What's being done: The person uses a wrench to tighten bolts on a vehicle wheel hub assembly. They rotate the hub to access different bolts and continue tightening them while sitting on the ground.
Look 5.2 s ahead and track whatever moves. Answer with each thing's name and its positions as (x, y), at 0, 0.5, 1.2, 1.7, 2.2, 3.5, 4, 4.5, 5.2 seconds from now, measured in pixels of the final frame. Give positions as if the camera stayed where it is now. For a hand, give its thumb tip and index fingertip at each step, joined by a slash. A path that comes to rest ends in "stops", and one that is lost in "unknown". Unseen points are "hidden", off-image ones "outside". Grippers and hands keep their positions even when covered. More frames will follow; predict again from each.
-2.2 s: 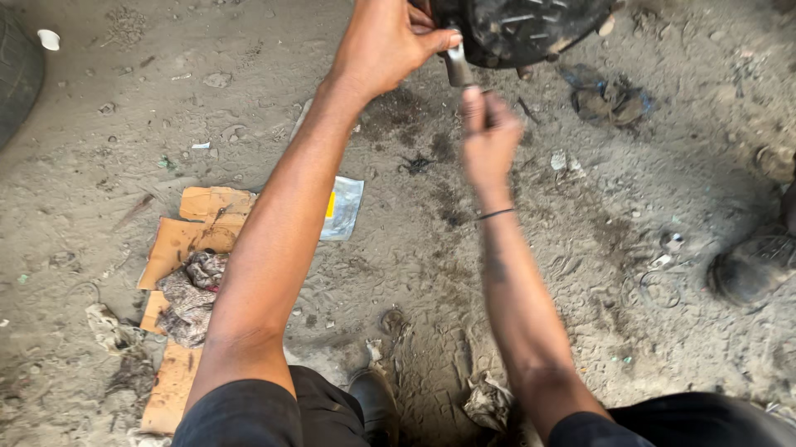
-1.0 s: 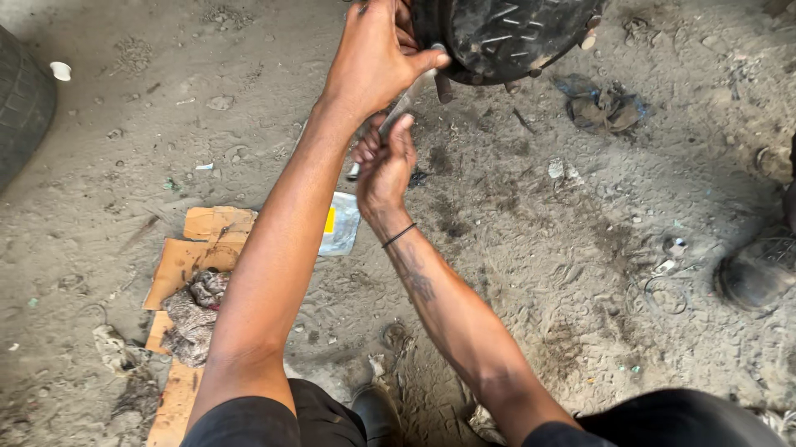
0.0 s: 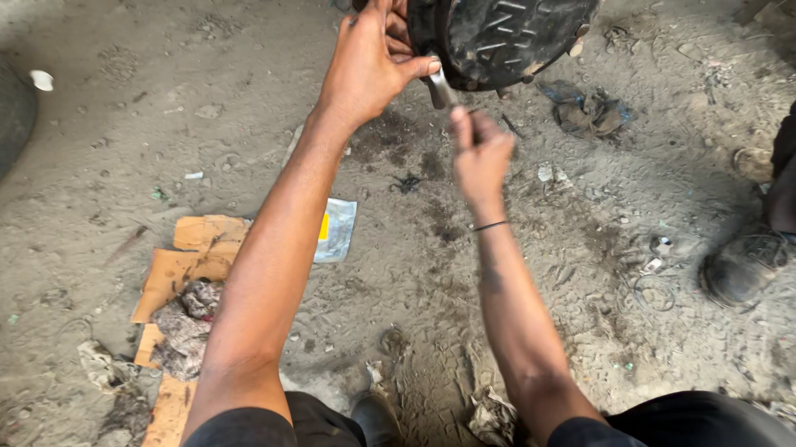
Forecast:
silver metal wrench: (455, 109) (388, 115) (402, 117) (464, 107) (422, 121) (390, 126) (471, 99) (435, 112) (433, 111)
black wheel hub assembly: (504, 37) (494, 43) (497, 44) (491, 53) (502, 20) (490, 53) stops
left hand: (432, 59)/(413, 16) (434, 59)/(408, 16) (436, 57)/(416, 26) (431, 58)/(416, 33) (434, 67)/(411, 12) (431, 60)/(412, 32) (432, 59)/(416, 31) stops
right hand: (454, 108)/(448, 126) (390, 123)/(381, 115) (399, 106)/(388, 97) (469, 118)/(462, 122) (421, 132)/(411, 125) (387, 130)/(374, 127) (473, 99)/(475, 117) (435, 106)/(423, 137) (436, 112)/(422, 138)

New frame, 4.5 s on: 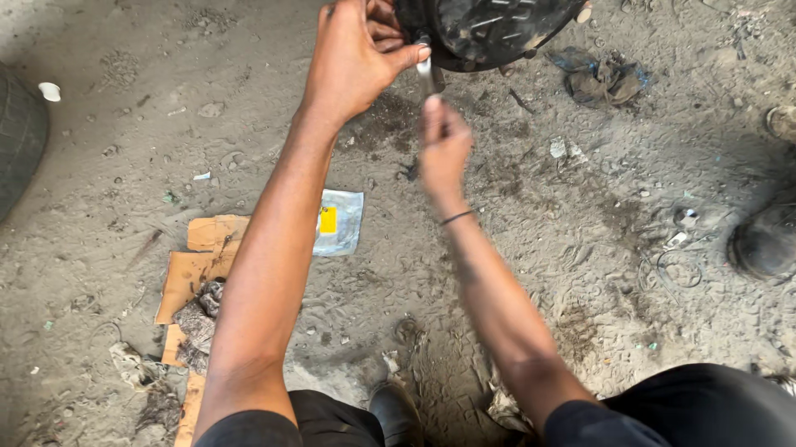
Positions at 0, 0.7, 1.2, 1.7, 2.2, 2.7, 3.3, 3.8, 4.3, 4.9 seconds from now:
silver metal wrench: (432, 98) (429, 97) (378, 113) (459, 87) (437, 104) (374, 97) (438, 90) (465, 99) hidden hidden
black wheel hub assembly: (490, 27) (489, 34) (490, 38) (488, 38) (488, 38) (487, 44) (487, 44) (483, 49) (472, 57) (491, 43)
left hand: (424, 46)/(399, 9) (427, 48)/(405, 8) (427, 48)/(398, 19) (427, 41)/(408, 17) (423, 49)/(409, 17) (423, 50)/(400, 29) (423, 41)/(409, 27) (420, 50)/(409, 29) (409, 59)/(398, 58) (427, 44)/(409, 33)
right hand: (431, 92)/(421, 125) (432, 99)/(420, 127) (404, 101)/(370, 123) (455, 90)/(454, 102) (436, 115)/(427, 117) (357, 97)/(345, 89) (424, 96)/(413, 110) (467, 110)/(458, 112) (363, 111)/(355, 93) (368, 109)/(353, 99)

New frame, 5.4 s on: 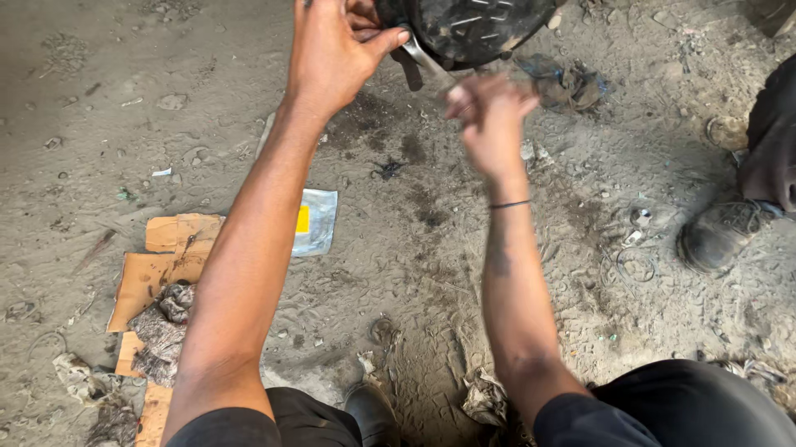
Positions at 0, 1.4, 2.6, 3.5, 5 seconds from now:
silver metal wrench: (450, 87) (464, 85) (417, 111) (465, 93) (458, 94)
right hand: (457, 110)/(439, 99) (469, 103)/(456, 96) (421, 130)/(410, 131) (471, 108)/(465, 110) (463, 104)/(457, 110)

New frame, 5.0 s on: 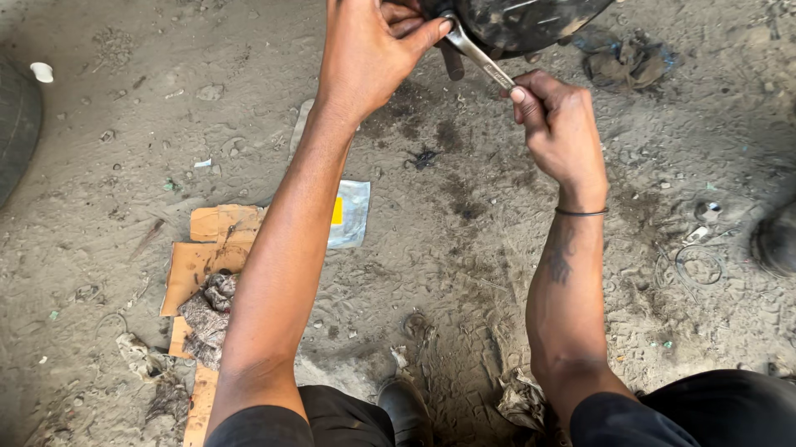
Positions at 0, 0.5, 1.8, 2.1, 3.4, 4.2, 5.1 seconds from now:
silver metal wrench: (507, 83) (398, 93) (467, 85) hidden (427, 92) (460, 86) (489, 81)
left hand: (442, 26)/outside (451, 28)/outside (441, 22)/(415, 0) (451, 28)/(418, 8) (447, 23)/(416, 7) unknown
right hand: (513, 94)/(505, 101) (418, 102)/(384, 131) (471, 82)/(462, 115) (416, 106)/(377, 131) (441, 86)/(423, 130) (450, 89)/(446, 121) (474, 97)/(490, 122)

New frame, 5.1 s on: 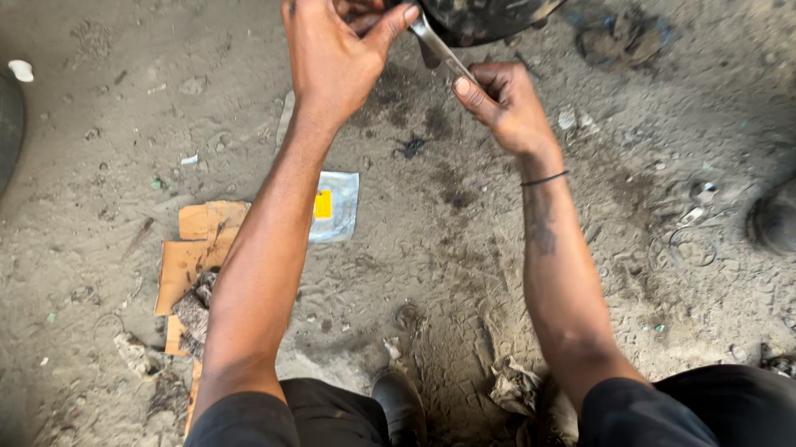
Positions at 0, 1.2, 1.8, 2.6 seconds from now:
silver metal wrench: (464, 75) (454, 79) (431, 91) (542, 113)
black wheel hub assembly: (488, 17) (491, 5) outside outside
left hand: (408, 15)/(379, 0) (409, 17)/(378, 0) (418, 9)/outside (527, 60)/outside
right hand: (449, 92)/(468, 117) (449, 82)/(468, 115) (416, 105)/(445, 126) (526, 98)/(523, 97)

